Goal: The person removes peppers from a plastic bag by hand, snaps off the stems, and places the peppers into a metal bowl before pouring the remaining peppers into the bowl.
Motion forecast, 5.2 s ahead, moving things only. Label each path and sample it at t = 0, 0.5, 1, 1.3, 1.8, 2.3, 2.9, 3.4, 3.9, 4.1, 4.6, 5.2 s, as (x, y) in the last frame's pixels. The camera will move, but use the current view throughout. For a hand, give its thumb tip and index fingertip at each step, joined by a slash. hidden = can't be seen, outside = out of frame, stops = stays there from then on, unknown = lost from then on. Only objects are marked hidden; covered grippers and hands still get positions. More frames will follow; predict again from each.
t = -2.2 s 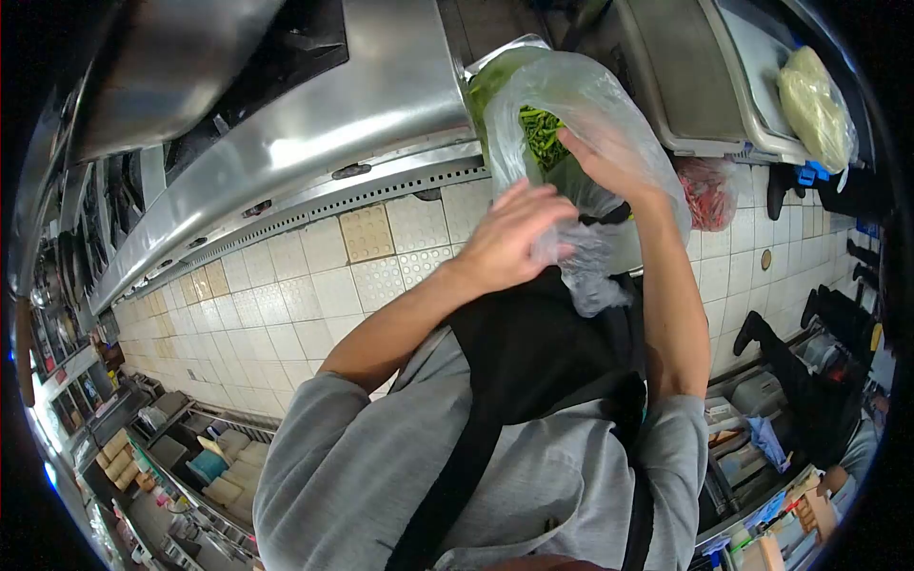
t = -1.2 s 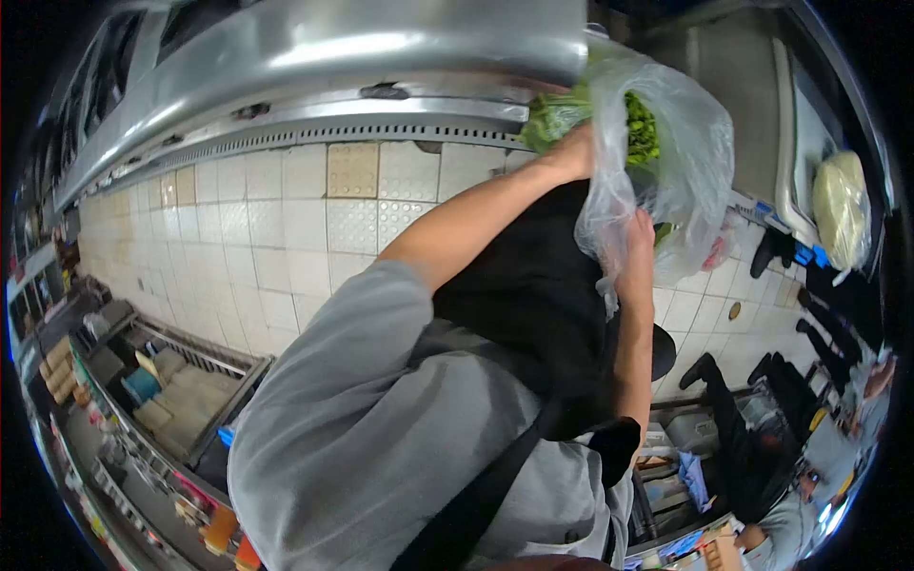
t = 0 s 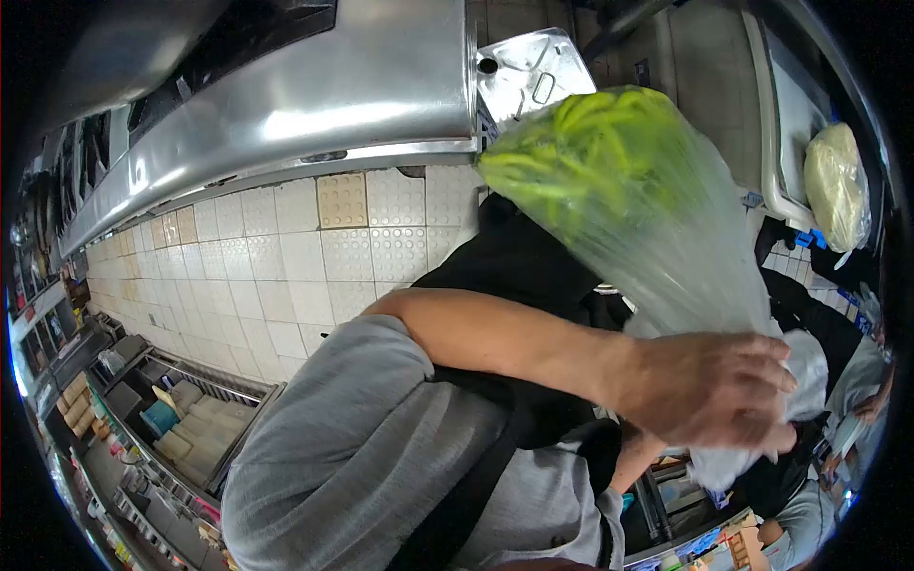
clear plastic bag of green peppers: (636, 221) (645, 342) (639, 333) (630, 334) (652, 322) (644, 338) (698, 292) (648, 208) (570, 166) (572, 217) (563, 205) (573, 188)
square metal tin: (531, 77) (531, 77) (548, 98) (541, 100) (541, 108) (546, 114) (550, 115) hidden hidden hidden hidden hidden
left hand: (741, 453)/(775, 440) (498, 157)/(484, 147) (517, 145)/(502, 138) (475, 101)/(446, 96) (499, 166)/(495, 163) (483, 104)/(464, 78) (510, 151)/(507, 135) (533, 180)/(532, 156) (566, 286)/(563, 265) (572, 225)/(564, 204) (589, 163)/(644, 109) (488, 175)/(489, 166)
right hand: (697, 400)/(721, 388) (696, 441)/(716, 435) (699, 446)/(718, 440) (703, 444)/(721, 437) (742, 429)/(761, 420) (710, 463)/(729, 455) (798, 359)/(818, 338) (696, 151)/(695, 94) (513, 222)/(513, 213) (499, 286)/(503, 277) (525, 268)/(533, 242) (632, 255)/(650, 233)

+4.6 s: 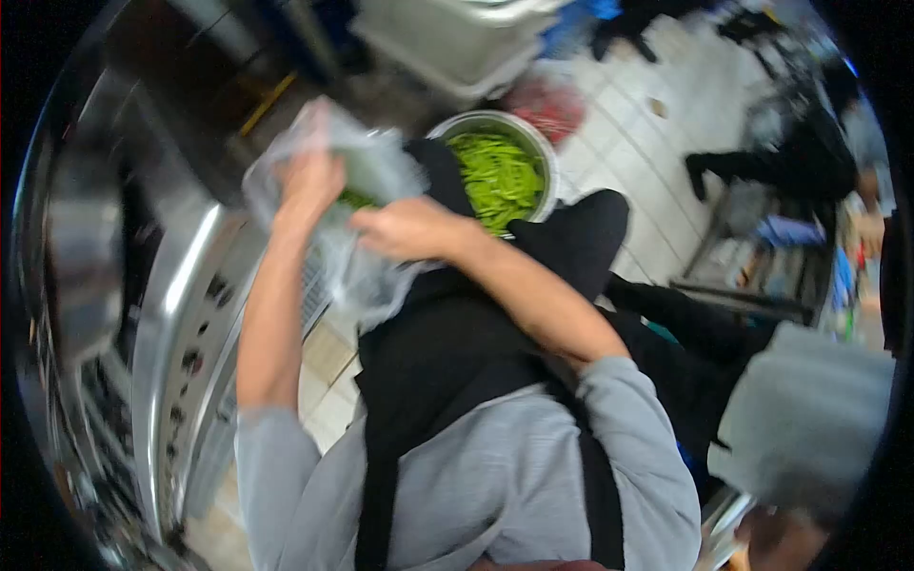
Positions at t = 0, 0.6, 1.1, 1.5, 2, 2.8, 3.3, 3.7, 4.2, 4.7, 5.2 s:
clear plastic bag of green peppers: (346, 193) (374, 179) (382, 147) (379, 172) (383, 158) (354, 158) (371, 157) (371, 157) (375, 161) (386, 161) (386, 161)
green chili pepper: hidden hidden hidden hidden hidden hidden (379, 139) (405, 138) (449, 174) (549, 168) hidden
left hand: (339, 158)/(319, 103) (332, 230)/(333, 226) (361, 67)/(354, 66) (338, 172)/(344, 151) (354, 118)/(358, 105) (328, 93)/(316, 95) (373, 117)/(381, 124) (383, 130)/(394, 124) (377, 144)/(380, 154) (371, 159)/(367, 146) (346, 135)/(355, 133)
right hand: (368, 246)/(360, 229) (439, 165)/(438, 141) (432, 140)/(422, 126) (454, 169)/(449, 144) (451, 177)/(439, 151) (387, 150)/(384, 126) (384, 147)/(383, 135) (401, 151)/(397, 141) (447, 184)/(442, 175) (551, 164)/(557, 147) (469, 179)/(461, 166)

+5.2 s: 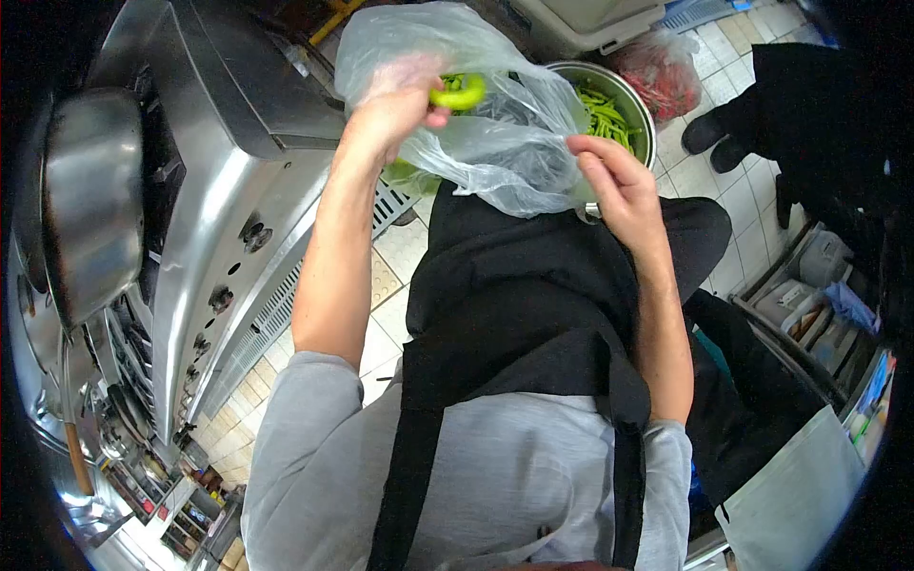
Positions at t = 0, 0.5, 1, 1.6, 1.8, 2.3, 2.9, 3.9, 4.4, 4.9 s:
clear plastic bag of green peppers: (464, 107) (464, 107) (464, 107) (464, 107) (464, 107) (464, 107) (466, 111) (434, 97) (452, 97) (463, 104)
curved green chili pepper: (460, 97) (522, 211) (581, 233) (593, 240) (604, 261) (676, 161) hidden hidden hidden hidden
left hand: (433, 68)/(444, 66) (517, 163)/(531, 151) (570, 260)/(584, 218) (590, 242)/(599, 229) (620, 256)/(628, 255) (677, 158)/(677, 143) (475, 161)/(475, 144) (384, 16)/(389, 14) (421, 144)/(433, 136) (468, 67)/(482, 59)
right hand: (585, 162)/(577, 141) (552, 226)/(546, 197) (578, 251)/(581, 220) (608, 257)/(605, 241) (628, 273)/(622, 263) (647, 251)/(627, 248) (527, 161)/(517, 142) (452, 117)/(444, 94) (497, 99)/(487, 67) (505, 117)/(496, 96)

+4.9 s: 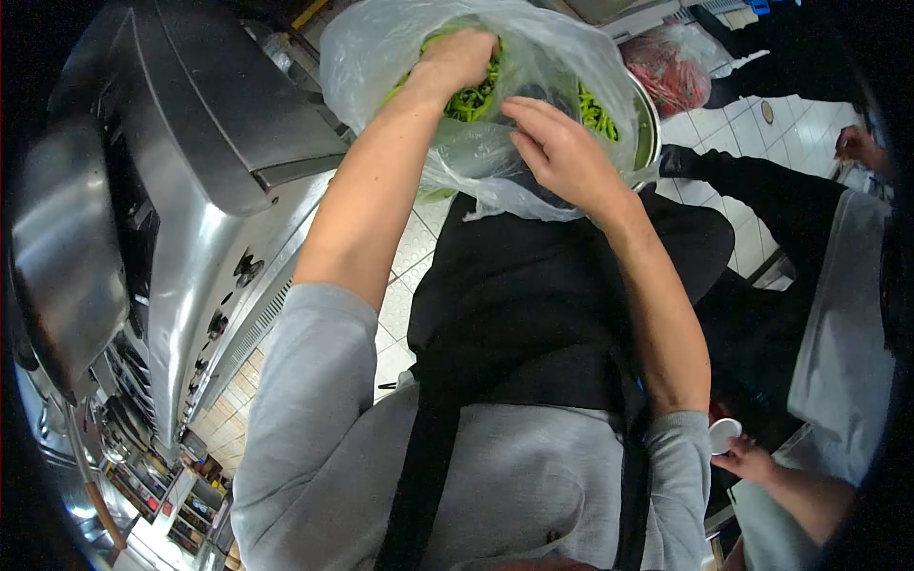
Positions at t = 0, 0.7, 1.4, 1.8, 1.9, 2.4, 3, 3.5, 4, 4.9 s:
curved green chili pepper: hidden (473, 108) (485, 108) (494, 105) (488, 96) (450, 102) (514, 84) (633, 168) (661, 186) hidden
left hand: (472, 64)/(488, 54) (479, 121)/(474, 105) (490, 110)/(493, 89) (501, 125)/(497, 109) (504, 124)/(503, 113) (446, 81)/(454, 81) (496, 103)/(497, 86) (457, 79)/(449, 59) (443, 75)/(437, 54) (489, 247)/(480, 154)
right hand: (520, 135)/(510, 109) (491, 129)/(493, 110) (504, 154)/(496, 136) (510, 155)/(497, 141) (510, 153)/(496, 137) (493, 159)/(477, 151) (498, 124)/(487, 101) (612, 208)/(604, 186) (664, 224)/(691, 195) (588, 281)/(593, 236)

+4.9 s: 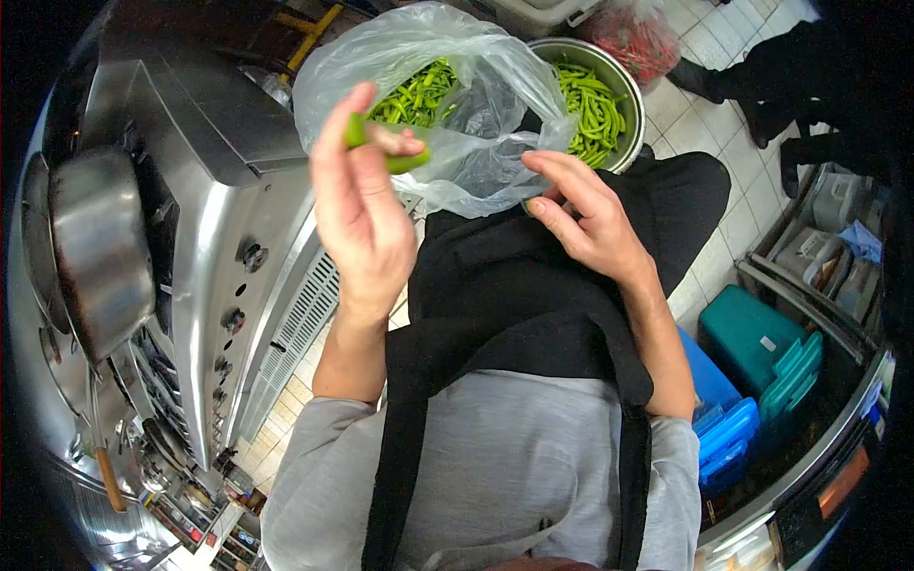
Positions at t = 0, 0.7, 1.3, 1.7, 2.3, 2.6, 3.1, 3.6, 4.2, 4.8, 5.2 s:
long green chili pepper: (378, 148) (521, 160) (543, 143) (579, 145) hidden hidden hidden hidden hidden hidden hidden
left hand: (373, 143)/(366, 91) (511, 99)/(557, 93) (561, 177)/(562, 143) (582, 171)/(587, 164) (569, 222)/(594, 191) (543, 207)/(549, 184) (362, 32)/(371, 15) (409, 82)/(398, 71) (395, 116)/(380, 95) (412, 122)/(399, 105) (420, 63)/(390, 57)
right hand: (537, 206)/(529, 162) (537, 232)/(529, 209) (563, 219)/(554, 198) (579, 226)/(571, 226) (582, 216)/(565, 211) (556, 206)/(534, 204) (586, 195)/(563, 194) (608, 199)/(590, 199) (606, 190)/(589, 192) (594, 185)/(579, 189) (592, 185)/(577, 190)

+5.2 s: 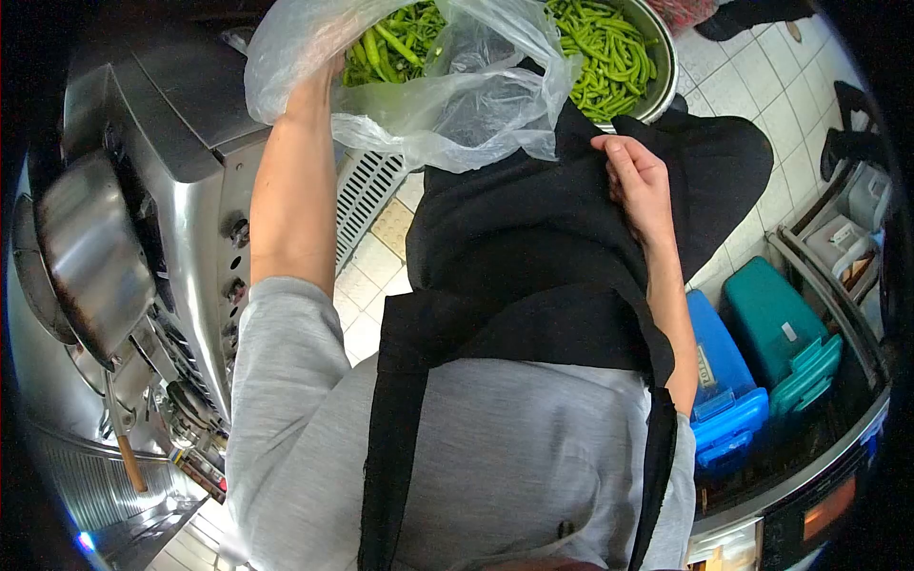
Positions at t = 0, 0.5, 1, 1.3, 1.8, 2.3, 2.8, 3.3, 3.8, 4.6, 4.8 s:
handful of green chili peppers: hidden (364, 25) (422, 44) (420, 44) (377, 48) (385, 40) (436, 127) (451, 113) (492, 107) (625, 56) (619, 57)
left hand: (403, 5)/(373, 2) outside (405, 21)/(402, 18) (413, 22)/(407, 18) (326, 12)/(336, 5) (310, 32)/(316, 22) (392, 92)/(422, 79) (417, 87)/(431, 71) (478, 72)/(480, 56) (651, 21)/(649, 22) (644, 24)/(640, 21)
right hand: (610, 143)/(593, 146) (608, 144)/(591, 147) (605, 141)/(589, 146) (605, 141)/(590, 145) (605, 142)/(590, 145) (606, 142)/(591, 142) (563, 162)/(551, 138) (581, 177)/(567, 158) (602, 195)/(588, 180) (620, 210)/(605, 192) (648, 210)/(627, 187)

